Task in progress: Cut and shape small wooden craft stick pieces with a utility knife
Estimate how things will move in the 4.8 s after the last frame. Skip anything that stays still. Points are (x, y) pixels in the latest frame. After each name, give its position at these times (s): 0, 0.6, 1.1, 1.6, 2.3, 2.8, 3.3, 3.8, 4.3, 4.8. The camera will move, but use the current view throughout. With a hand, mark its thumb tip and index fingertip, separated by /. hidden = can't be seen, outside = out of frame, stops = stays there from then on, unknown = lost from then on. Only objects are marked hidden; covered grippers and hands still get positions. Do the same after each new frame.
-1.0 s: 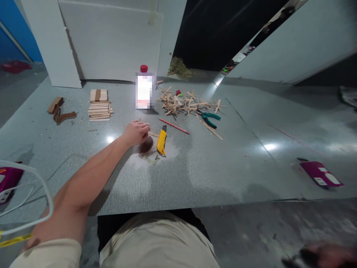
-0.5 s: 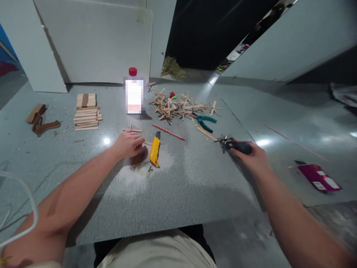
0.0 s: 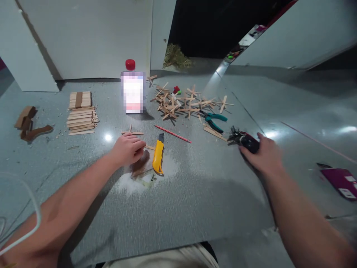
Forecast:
yellow utility knife: (158, 156) (159, 158) (195, 138) (192, 139) (188, 141) (183, 149) (182, 154) stops
left hand: (144, 148)/(142, 149) (144, 147)/(147, 149) (143, 145)/(146, 148) (145, 149)/(150, 149) stops
right hand: (240, 144)/(253, 135) (159, 151)/(154, 151) (167, 137)/(172, 137) unknown

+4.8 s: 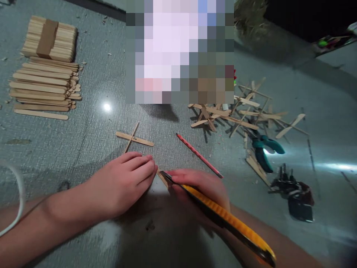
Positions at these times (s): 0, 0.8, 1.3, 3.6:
yellow utility knife: (218, 212) (214, 212) (214, 212) (208, 223)
left hand: (150, 182)/(158, 172) (153, 180)/(158, 172) (152, 178)/(156, 172) (156, 186)/(154, 175)
right hand: (173, 185)/(170, 185) (173, 184)/(167, 186) (171, 185)/(166, 186) (169, 188)/(165, 191)

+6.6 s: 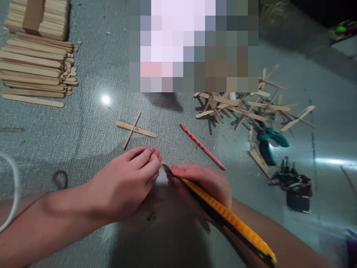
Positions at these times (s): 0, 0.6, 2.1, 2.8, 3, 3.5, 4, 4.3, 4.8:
yellow utility knife: (219, 210) hidden (217, 214) (217, 213) (216, 212) (213, 218) (210, 216) (210, 217) (224, 217)
left hand: (157, 184)/(158, 164) (156, 180)/(157, 164) (158, 186)/(157, 164) (159, 187)/(157, 165) (159, 189)/(157, 164) (158, 184)/(156, 165) (150, 182)/(154, 165) (147, 181)/(154, 164) (146, 183)/(153, 167)

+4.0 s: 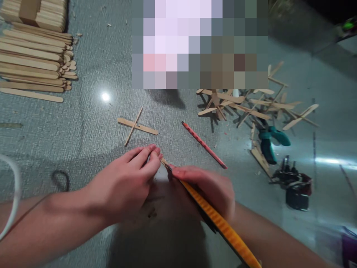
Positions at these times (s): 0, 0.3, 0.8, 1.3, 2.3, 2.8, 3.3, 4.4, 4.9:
yellow utility knife: (212, 214) (212, 214) (226, 215) (219, 210) (216, 215) (219, 220) (220, 217) (220, 214) (220, 217)
right hand: (177, 185)/(173, 180) (177, 185)/(172, 180) (180, 182)/(179, 178) (175, 176)/(173, 176) (172, 181)/(168, 176) (175, 180)/(169, 180) (177, 182)/(171, 179) (174, 178)/(169, 173) (176, 182)/(171, 175)

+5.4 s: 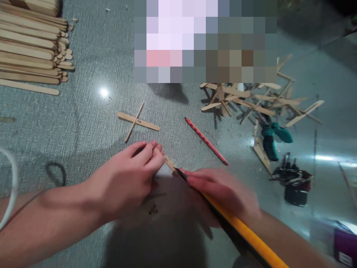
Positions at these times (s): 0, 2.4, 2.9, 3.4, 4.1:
yellow utility knife: hidden hidden hidden (196, 225) (182, 231)
wooden craft stick: (168, 162) (161, 165) (163, 166) (164, 166) (167, 167)
left hand: (151, 176)/(152, 163) (147, 156)/(153, 167) (148, 160)/(151, 168) (144, 159)/(149, 169) (147, 160)/(155, 166)

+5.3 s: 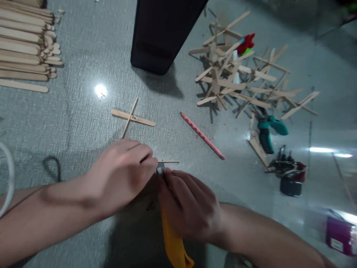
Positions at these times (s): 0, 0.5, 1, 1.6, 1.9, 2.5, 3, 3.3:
yellow utility knife: (173, 227) (179, 224) (180, 232) (180, 236) (200, 223) (243, 195) (245, 194) (247, 192)
wooden craft stick: (166, 162) (164, 161) (159, 167) (162, 171) (162, 161) (162, 170) (162, 172) (162, 175)
left hand: (146, 164)/(150, 170) (146, 161)/(150, 165) (140, 160)/(146, 165) (144, 162)/(146, 166) (143, 161)/(147, 163) (150, 168)/(150, 169) (151, 167)/(150, 169) (153, 170)/(151, 170)
right hand: (162, 181)/(160, 188) (162, 184)/(158, 185) (161, 210)/(152, 192) (154, 216)/(154, 202) unknown

